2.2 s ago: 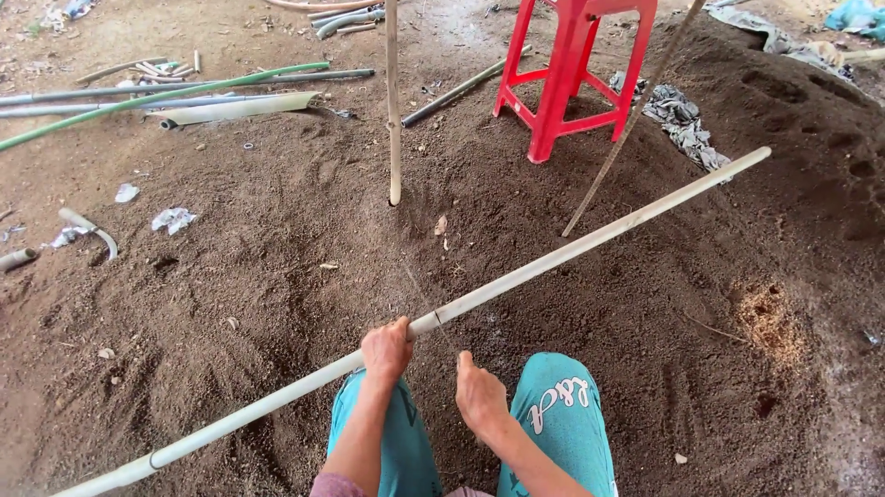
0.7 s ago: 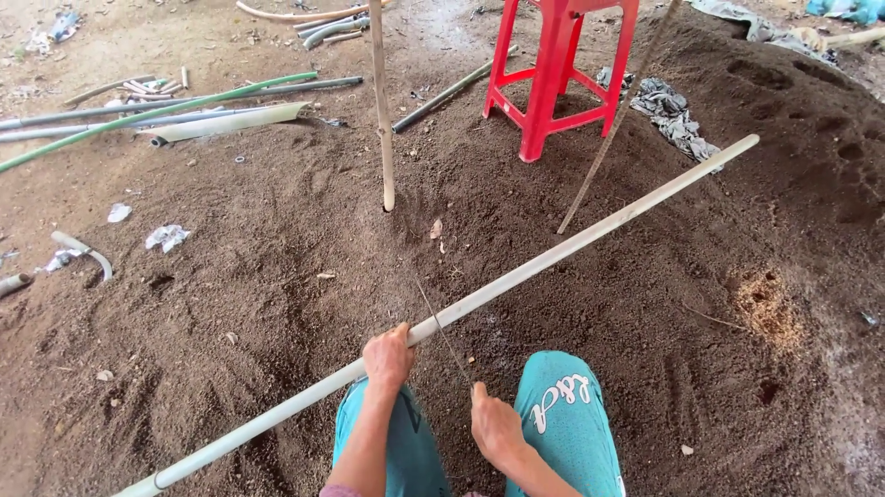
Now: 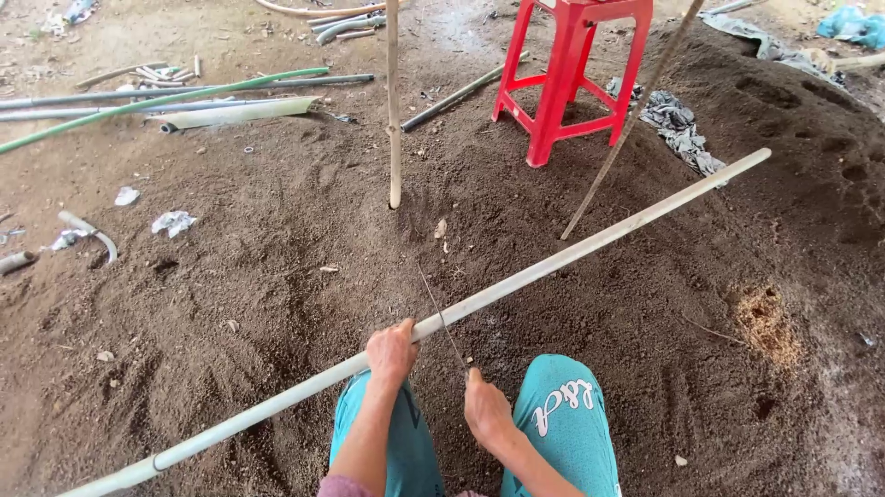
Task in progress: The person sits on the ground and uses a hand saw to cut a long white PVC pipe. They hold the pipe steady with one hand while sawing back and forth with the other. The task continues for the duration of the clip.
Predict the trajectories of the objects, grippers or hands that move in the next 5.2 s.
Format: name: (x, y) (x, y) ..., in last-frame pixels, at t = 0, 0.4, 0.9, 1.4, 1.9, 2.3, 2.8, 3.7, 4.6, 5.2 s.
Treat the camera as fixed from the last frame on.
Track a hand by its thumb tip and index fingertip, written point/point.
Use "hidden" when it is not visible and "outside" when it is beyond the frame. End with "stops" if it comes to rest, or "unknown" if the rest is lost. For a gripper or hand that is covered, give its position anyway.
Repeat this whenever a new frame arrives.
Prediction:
right hand: (469, 376)/(472, 388) (466, 370)/(468, 374) (469, 381)/(472, 387) (478, 396)/(481, 406) (480, 398)/(482, 405) (478, 403)/(482, 398) (475, 394)/(476, 400) (481, 392)/(483, 399) (477, 390)/(481, 396) (478, 385)/(481, 391)

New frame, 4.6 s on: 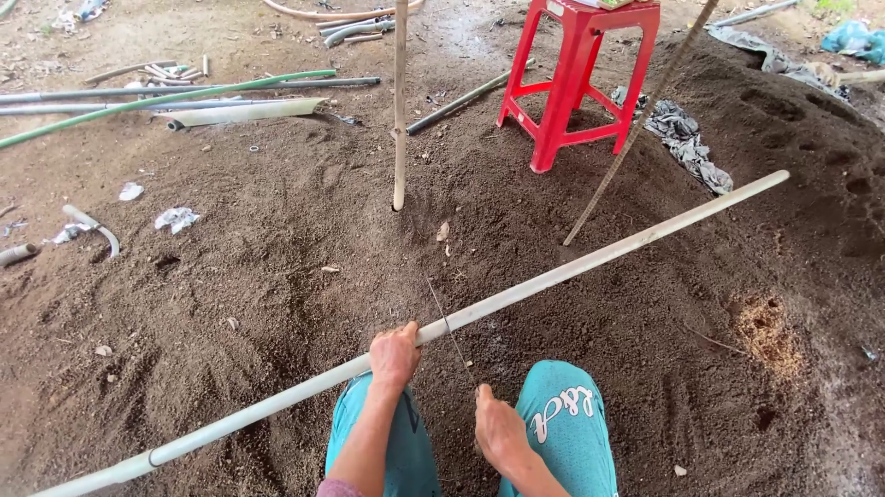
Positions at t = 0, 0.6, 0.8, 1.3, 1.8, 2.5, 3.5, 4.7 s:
thin-bladed hand saw: (456, 345) (455, 339) (449, 331) (450, 332) (456, 345) (448, 328) (445, 323) (462, 355)
right hand: (480, 396)/(484, 403) (482, 392)/(485, 398) (475, 389)/(477, 390) (473, 386)/(476, 391) (479, 397)/(482, 402) (473, 383)/(478, 386) (471, 378)/(474, 384) (490, 419)/(493, 417)

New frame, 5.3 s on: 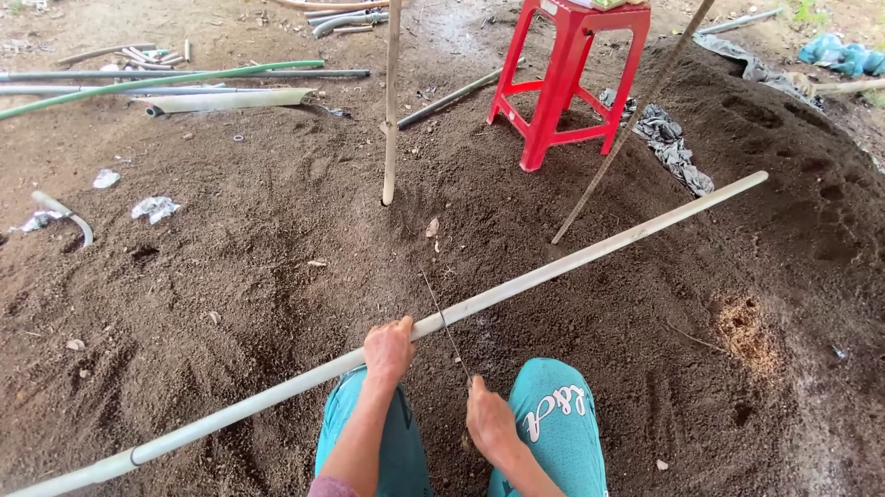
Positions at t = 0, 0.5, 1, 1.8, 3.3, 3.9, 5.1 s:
thin-bladed hand saw: (451, 337) (449, 332) (448, 328) (454, 343) (455, 342) (442, 314) (451, 340)
right hand: (473, 388)/(474, 393) (470, 381)/(473, 391) (469, 372)/(471, 379) (477, 404)/(476, 403) (475, 391)/(477, 399) (466, 370)/(468, 377) (476, 406)/(477, 407)

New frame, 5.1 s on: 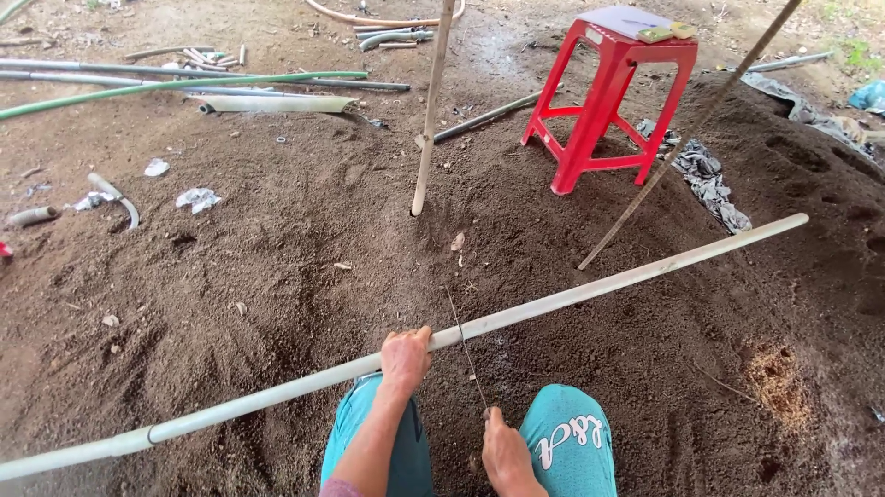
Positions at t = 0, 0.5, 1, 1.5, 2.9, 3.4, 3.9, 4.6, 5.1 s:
long white PVC pipe: (442, 338) (433, 328) stops
thin-bladed hand saw: (469, 355) (452, 329) (446, 331) (447, 328) (449, 329) (446, 324) (445, 317) (455, 346) (455, 347)
left hand: (427, 345)/(421, 342) (422, 337)/(413, 333) (420, 343)/(410, 342) (413, 333)/(408, 335) stops
right hand: (489, 425)/(489, 426) (469, 388)/(469, 396) (462, 392)/(459, 393) (470, 394)/(475, 400) (470, 388)/(472, 398) (467, 381)/(470, 389) (465, 375)/(468, 379) (472, 409)/(477, 413) (471, 411)/(476, 413)

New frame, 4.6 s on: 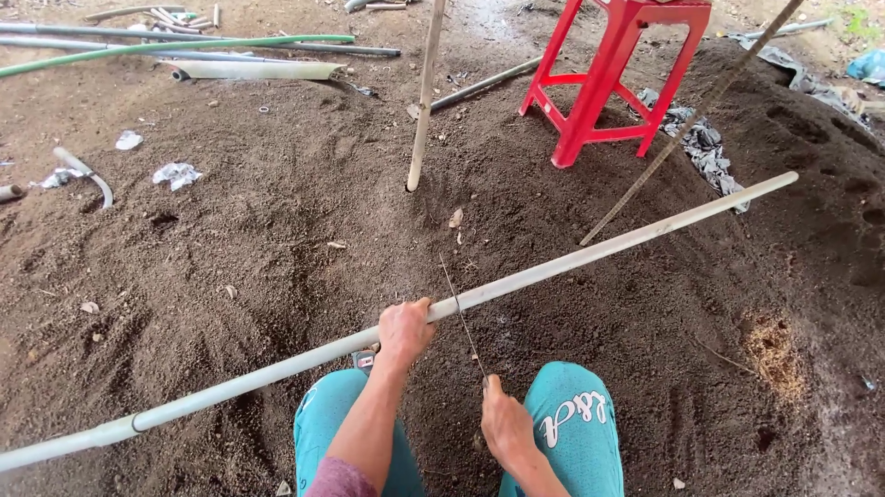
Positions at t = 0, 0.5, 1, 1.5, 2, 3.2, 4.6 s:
thin-bladed hand saw: (467, 327) (467, 328) (468, 330) (466, 320) (462, 308) (468, 328) (469, 333)
right hand: (487, 390)/(491, 393) (487, 392)/(491, 394) (489, 394)/(492, 396) (488, 382)/(491, 389) (484, 373)/(490, 374) (489, 396)/(491, 399) (489, 402)/(493, 403)

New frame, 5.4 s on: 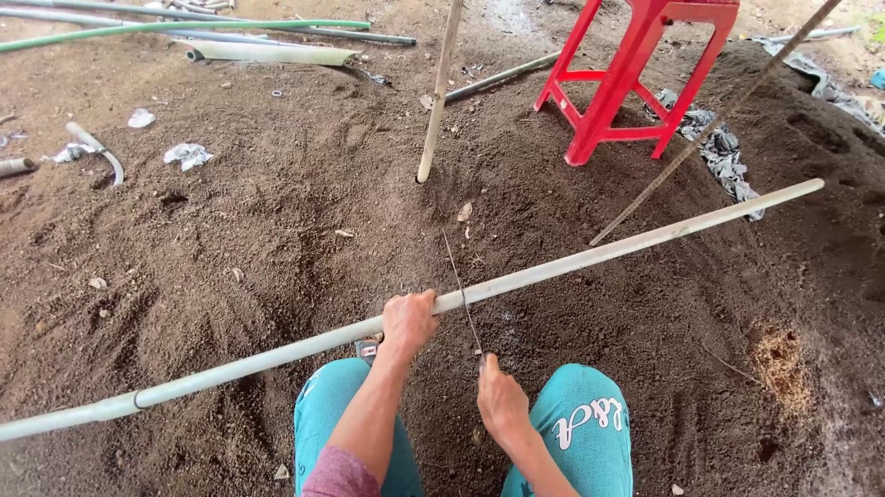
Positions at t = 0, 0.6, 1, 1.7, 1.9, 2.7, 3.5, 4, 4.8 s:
thin-bladed hand saw: (465, 300) (473, 323) (470, 319) (462, 296) (470, 318) (462, 293) (463, 296) (465, 297) (467, 307)
right hand: (484, 370)/(489, 369) (493, 388)/(496, 391) (490, 381)/(493, 383) (485, 362)/(489, 366) (489, 383)/(493, 386) (483, 358)/(486, 363) (486, 362)/(490, 360) (487, 366)/(490, 370) (490, 374)/(494, 376)

